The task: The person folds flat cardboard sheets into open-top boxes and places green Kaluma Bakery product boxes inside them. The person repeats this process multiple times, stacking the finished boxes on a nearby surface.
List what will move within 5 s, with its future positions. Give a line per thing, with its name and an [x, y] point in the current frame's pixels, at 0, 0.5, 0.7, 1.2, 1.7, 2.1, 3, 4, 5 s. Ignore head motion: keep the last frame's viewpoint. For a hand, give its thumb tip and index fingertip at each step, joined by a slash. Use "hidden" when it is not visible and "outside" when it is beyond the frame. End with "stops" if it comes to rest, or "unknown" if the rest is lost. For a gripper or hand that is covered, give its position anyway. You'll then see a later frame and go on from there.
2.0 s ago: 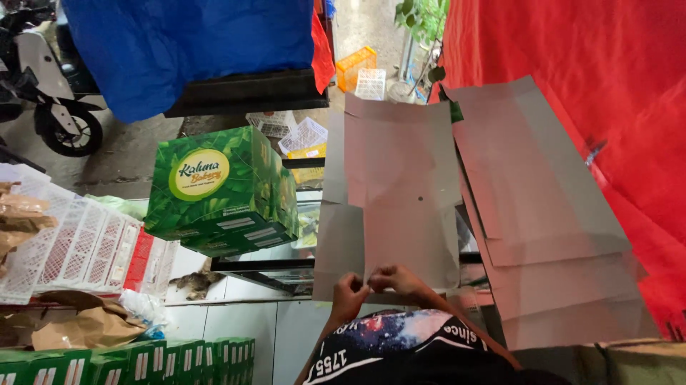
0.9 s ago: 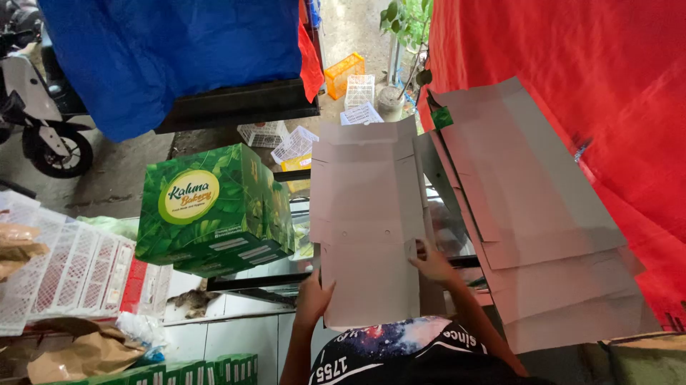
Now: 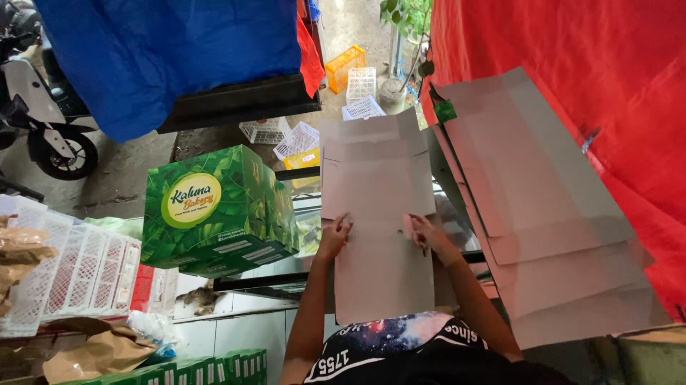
green Kaluna Bakery folding box with grey inside: [378, 217] [380, 210] [379, 232] [397, 228] [382, 234] [382, 224] [379, 235] [377, 227] [389, 228]
left hand: [350, 225]/[348, 213] [337, 244]/[337, 238] [335, 254]/[338, 247] [352, 249]/[346, 248] [413, 232]/[417, 228] [414, 242]/[415, 239] [413, 243]/[414, 237] [405, 239]/[407, 241] [349, 245]/[341, 240]
right hand: [415, 221]/[410, 217] [417, 229]/[414, 221] [422, 241]/[418, 231] [428, 242]/[427, 230] [420, 248]/[418, 234] [414, 249]/[428, 234] [422, 247]/[421, 243] [412, 245]/[422, 233] [365, 242]/[367, 237]

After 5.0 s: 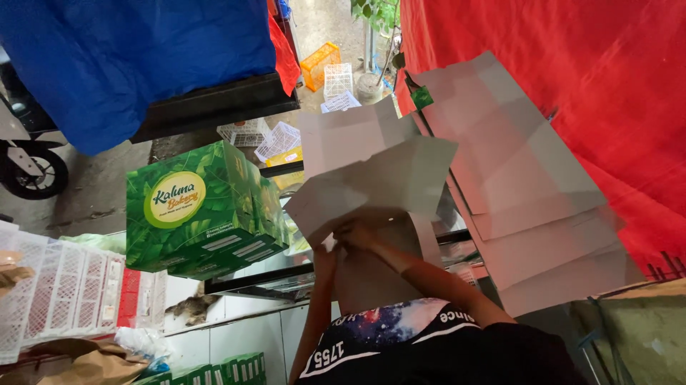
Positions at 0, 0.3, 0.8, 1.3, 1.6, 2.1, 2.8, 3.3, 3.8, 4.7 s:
green Kaluna Bakery folding box with grey inside: [375, 219] [373, 220] [390, 253] [391, 242] [387, 233] [385, 241] [367, 234] [371, 240] [359, 244] [383, 236]
left hand: [337, 240]/[329, 236] [331, 242]/[331, 251] [340, 240]/[339, 238] [346, 235]/[340, 238] [340, 236]/[337, 241] [335, 247]/[329, 247] [367, 246]/[361, 241] [385, 245]/[379, 250] [406, 256]/[407, 252] [344, 231]/[338, 223]
right hand: [352, 233]/[354, 228] [350, 231]/[350, 227] [345, 234]/[343, 231] [353, 237]/[352, 233] [394, 237]/[397, 235] [441, 226]/[453, 196] [418, 250]/[411, 242] [432, 238]/[446, 248] [421, 247]/[440, 250] [449, 273]/[471, 260]

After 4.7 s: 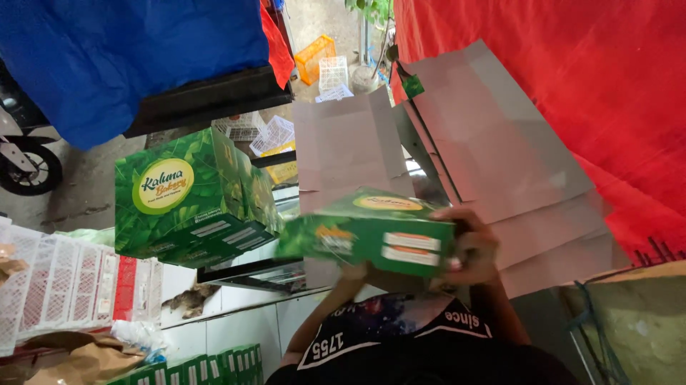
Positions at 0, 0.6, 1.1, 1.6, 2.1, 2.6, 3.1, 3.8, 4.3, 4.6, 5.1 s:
green Kaluna Bakery folding box with grey inside: [370, 233] [359, 214] [381, 214] [398, 222] [391, 224] [364, 229] [357, 212] [367, 238] [361, 217] stops
left hand: [333, 228]/[326, 220] [352, 235]/[354, 229] [337, 239]/[340, 236] [354, 246]/[354, 239] [384, 274]/[362, 259] [315, 221]/[305, 228] [311, 222]/[307, 204] [310, 230]/[306, 211] [317, 239]/[304, 219] [309, 238]/[303, 223] [318, 257]/[315, 255]
right hand: [434, 270]/[456, 257] [402, 235]/[389, 221] [409, 222]/[412, 224] [395, 229]/[399, 222] [388, 245]/[390, 231] [377, 251]/[380, 237] [396, 217]/[398, 191] [402, 213]/[397, 210] [394, 215]/[400, 197] [386, 218]/[395, 203] [360, 240]/[342, 224]

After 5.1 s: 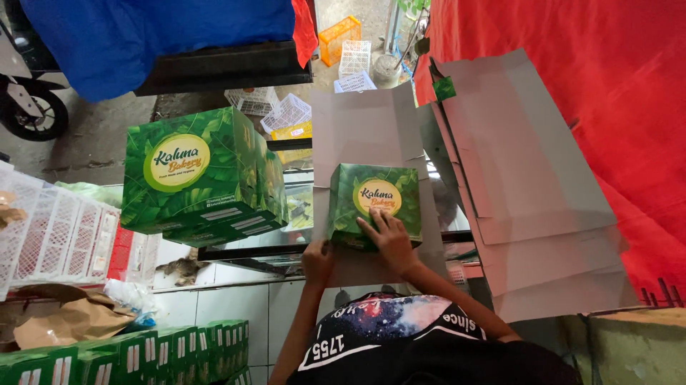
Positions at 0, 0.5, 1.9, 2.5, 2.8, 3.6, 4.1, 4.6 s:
green Kaluna Bakery folding box with grey inside: [375, 205] [375, 208] [288, 175] [182, 158] [196, 140] [214, 135] [192, 199] [194, 210]
stack of green Kaluna Bakery boxes: [202, 176] [202, 176] [202, 176] [202, 176] [236, 220] [256, 216] [257, 265] [263, 277]
left hand: [329, 244]/[326, 242] [336, 249]/[329, 237] [247, 256]/[215, 236] [117, 244]/[131, 226] [206, 220]/[199, 208] [226, 228]/[234, 218] [229, 297]/[231, 284] [239, 299]/[237, 287]
right hand: [377, 233]/[360, 215] [374, 237]/[358, 218] [353, 177]/[351, 154] [238, 150]/[258, 121] [291, 143]/[293, 138] [297, 140]/[275, 147] [254, 179]/[239, 195] [266, 194]/[253, 207]

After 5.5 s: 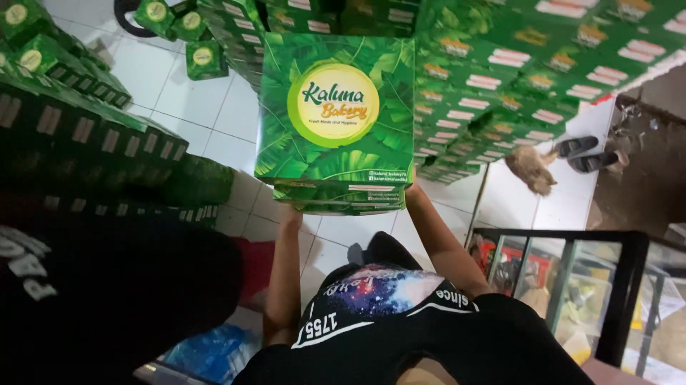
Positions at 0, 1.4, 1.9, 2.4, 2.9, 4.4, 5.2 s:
green Kaluna Bakery folding box with grey inside: [337, 107] [331, 149] [340, 165] [369, 182] [412, 199] hidden hidden
stack of green Kaluna Bakery boxes: [339, 198] [340, 219] [350, 229] [360, 243] [389, 262] hidden hidden
left hand: [289, 186]/[297, 176] [303, 200]/[310, 193] [317, 214]/[327, 211] [338, 209]/[341, 200] [323, 195]/[347, 184] [358, 238]/[348, 242] [480, 147]/[474, 130]
right hand: [400, 148]/[381, 150] [391, 224]/[379, 228] [379, 223]/[366, 229] [384, 255]/[371, 251] [387, 273]/[377, 273] [422, 320]/[415, 319] [526, 260]/[526, 267]

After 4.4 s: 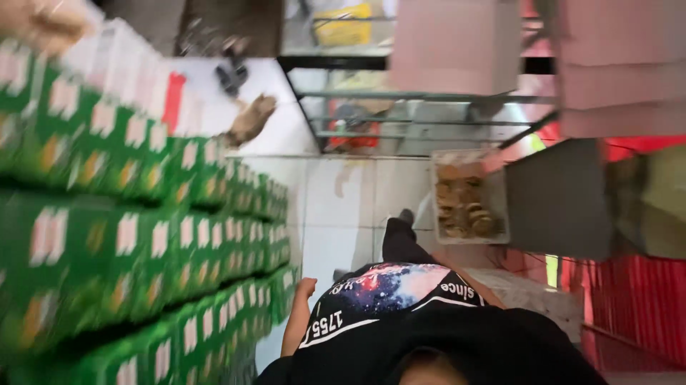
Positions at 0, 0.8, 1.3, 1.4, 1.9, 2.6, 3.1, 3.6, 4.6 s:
flat grey cardboard sheet: [454, 43] [454, 43] [357, 78] [358, 80] [346, 90] [337, 112] [384, 86] [335, 100] [323, 102]
left hand: [321, 274]/[320, 284] [291, 141]/[277, 136] [328, 162]/[310, 135] [331, 161]/[319, 135] [303, 161]/[313, 168] [312, 152]/[311, 140] [303, 117]/[297, 98] [288, 164]/[274, 140] [282, 146]/[277, 135]
right hand: [425, 252]/[423, 257] [404, 152]/[411, 153] [369, 154]/[389, 129] [371, 151]/[387, 130] [378, 153]/[387, 146] [371, 157]/[372, 155] [375, 113]/[385, 102] [346, 164]/[353, 157] [349, 157]/[355, 157]

